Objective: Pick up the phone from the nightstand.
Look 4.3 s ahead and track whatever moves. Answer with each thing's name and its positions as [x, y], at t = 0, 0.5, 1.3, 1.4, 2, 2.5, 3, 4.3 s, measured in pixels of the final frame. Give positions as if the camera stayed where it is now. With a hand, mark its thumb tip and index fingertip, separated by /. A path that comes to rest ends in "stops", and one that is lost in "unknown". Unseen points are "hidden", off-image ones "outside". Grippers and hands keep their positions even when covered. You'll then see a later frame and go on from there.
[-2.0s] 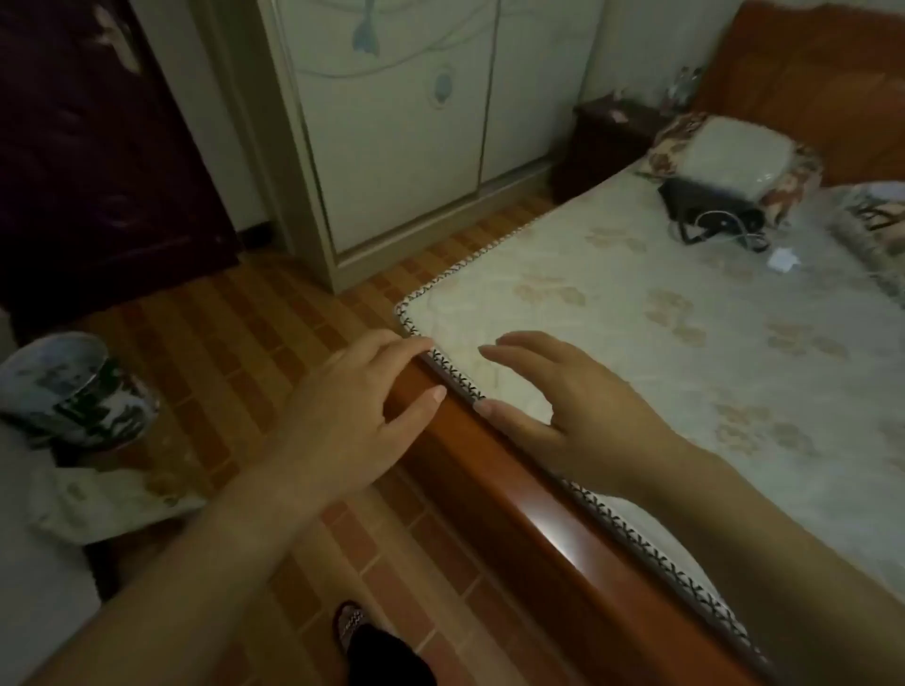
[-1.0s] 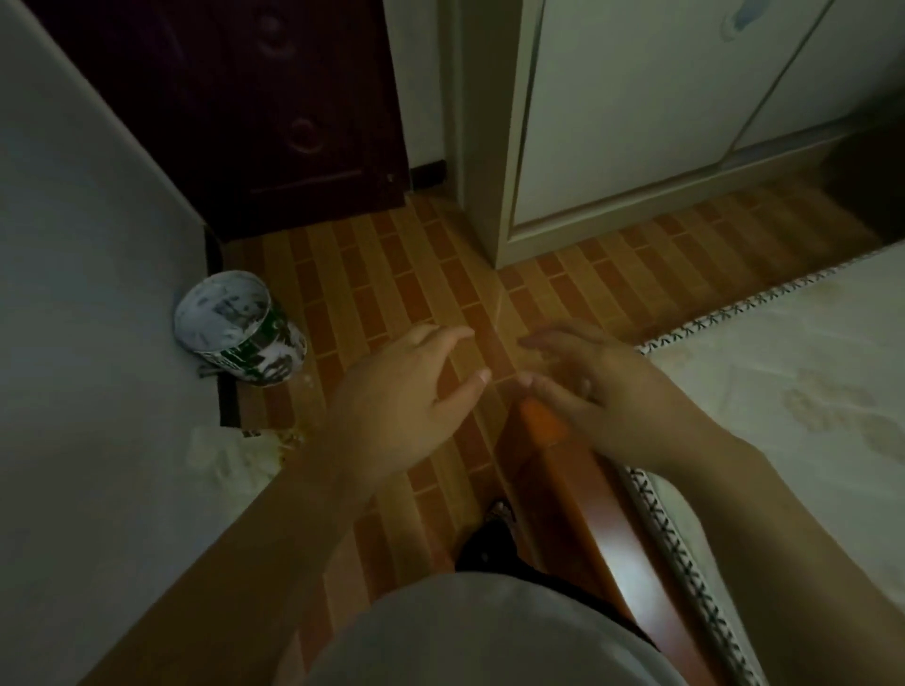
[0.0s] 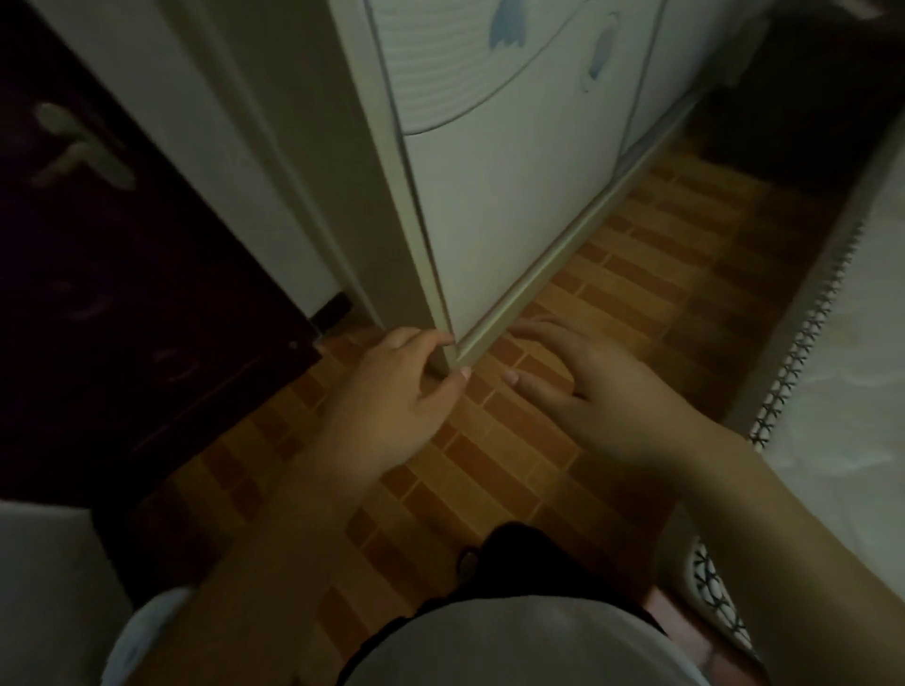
left hand: [470, 360]/[462, 327] [637, 174]/[635, 165] outside outside outside outside outside outside
right hand: [506, 372]/[500, 319] [658, 171]/[656, 168] outside outside outside outside outside [843, 2]/outside

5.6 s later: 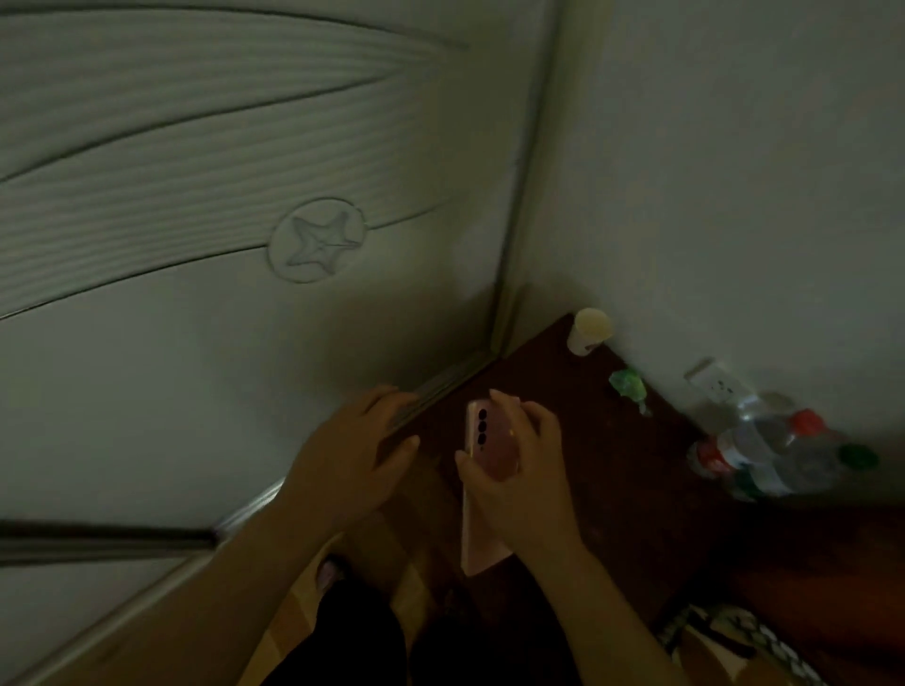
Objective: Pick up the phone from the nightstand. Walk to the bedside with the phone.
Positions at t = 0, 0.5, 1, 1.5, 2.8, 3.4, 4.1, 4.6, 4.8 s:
pink smartphone: [488, 484] outside hidden hidden hidden hidden hidden hidden hidden
left hand: [424, 437]/[417, 397] outside unknown
right hand: [456, 454]/[488, 388] outside unknown

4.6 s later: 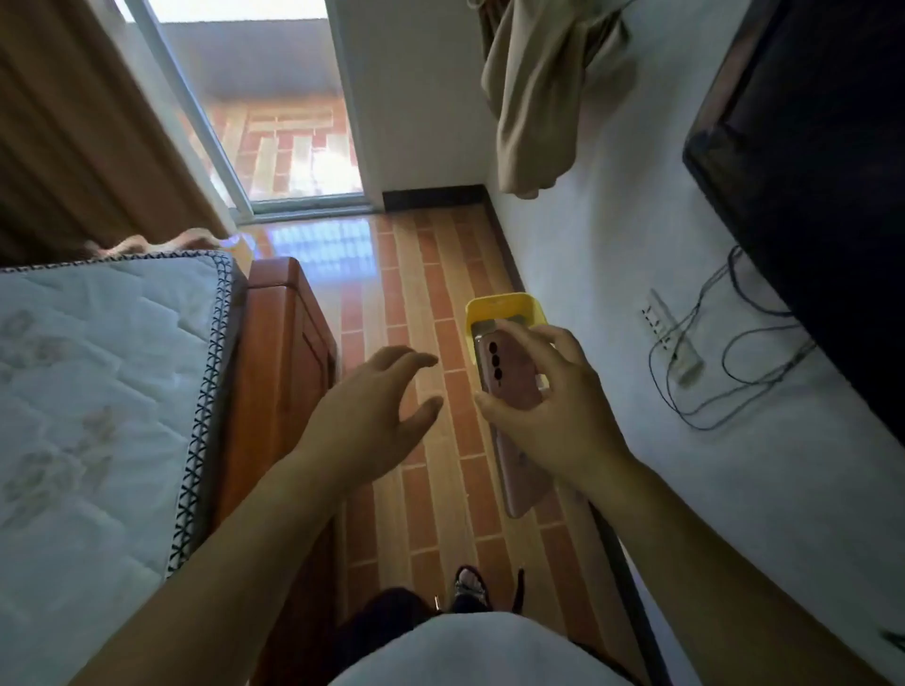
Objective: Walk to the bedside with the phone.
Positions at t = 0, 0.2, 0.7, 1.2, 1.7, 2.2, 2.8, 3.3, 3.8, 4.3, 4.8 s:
pink smartphone: [513, 419] [447, 304] [328, 116] [273, 50] [176, 27] [13, 9] outside outside outside outside outside
left hand: [445, 399]/[440, 352] [384, 286]/[378, 255] [275, 102]/[267, 86] [225, 45]/[215, 38] [127, 21]/[115, 19] outside outside outside outside outside outside
right hand: [477, 391]/[502, 313] [405, 272]/[421, 210] [288, 83]/[295, 45] [243, 23]/outside [145, 2]/outside outside outside outside outside outside outside

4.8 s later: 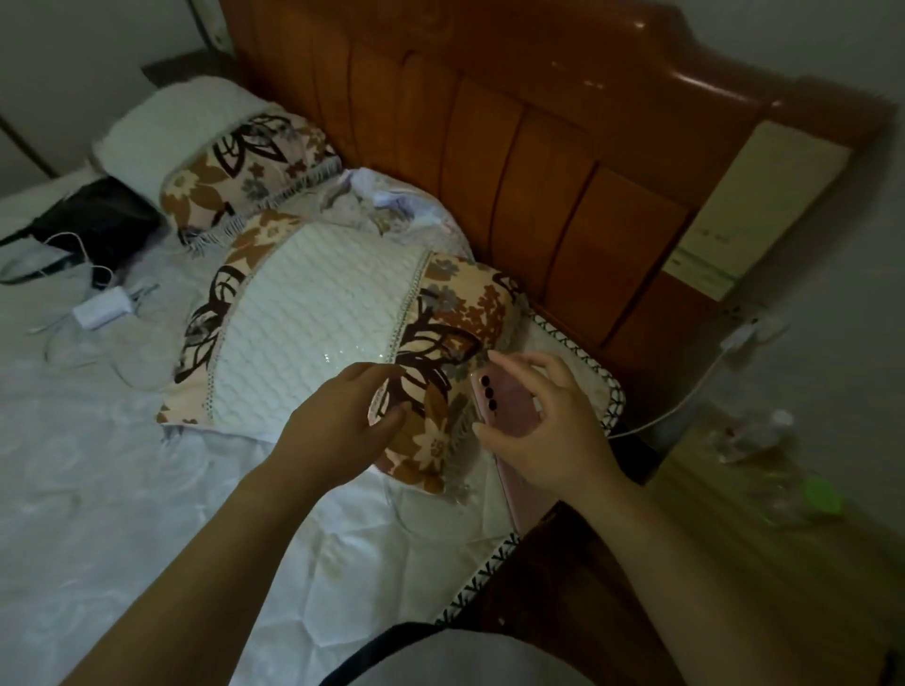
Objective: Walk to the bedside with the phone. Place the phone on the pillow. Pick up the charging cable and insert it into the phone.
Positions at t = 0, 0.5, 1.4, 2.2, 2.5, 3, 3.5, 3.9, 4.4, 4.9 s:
pink smartphone: [513, 441] [422, 366] [409, 358] [409, 358] [409, 358] [409, 358] [409, 358] [408, 356] [415, 355] [491, 341]
white charging cable: [643, 426] [643, 426] [643, 426] [643, 426] [418, 523] [402, 513] [429, 515] [490, 472] [517, 439] [569, 402]
left hand: [408, 403]/[404, 362] [350, 364]/[345, 338] [379, 401]/[371, 373] [350, 539]/[348, 506] [341, 565]/[341, 532] [324, 571]/[324, 537] [353, 499]/[352, 463] [430, 402]/[442, 360] [446, 393]/[456, 353] [519, 364]/[518, 305]
right hand: [475, 425]/[489, 347] [387, 352]/[387, 302] [414, 396]/[415, 367] [384, 532]/[392, 506] [393, 534]/[399, 526] [364, 530]/[379, 514] [406, 511]/[404, 505] [477, 441]/[475, 438] [514, 398]/[509, 395] [553, 353]/[550, 348]

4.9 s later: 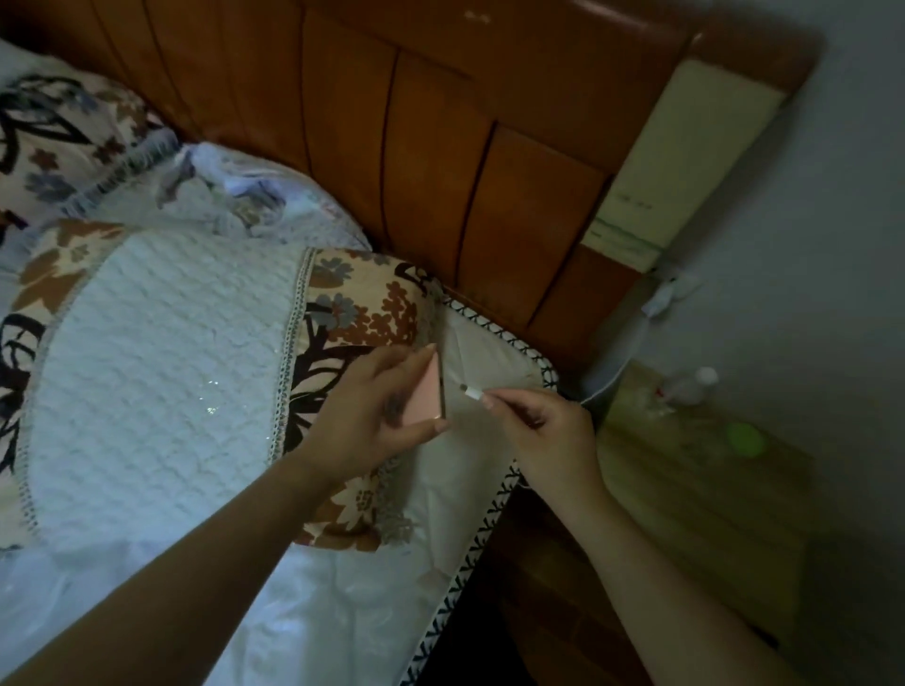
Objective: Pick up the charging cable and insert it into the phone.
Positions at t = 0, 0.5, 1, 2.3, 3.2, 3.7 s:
pink smartphone: [403, 393] [643, 436] outside outside [836, 529] [751, 513]
white charging cable: [506, 405] [598, 553] [765, 581] outside [807, 473] [732, 484]
left hand: [444, 424]/[430, 338] [700, 502]/[718, 381] outside outside [891, 592]/[885, 534] [790, 556]/[785, 516]
right hand: [485, 400]/[480, 392] [756, 460]/[753, 445] outside outside outside [822, 551]/[817, 546]

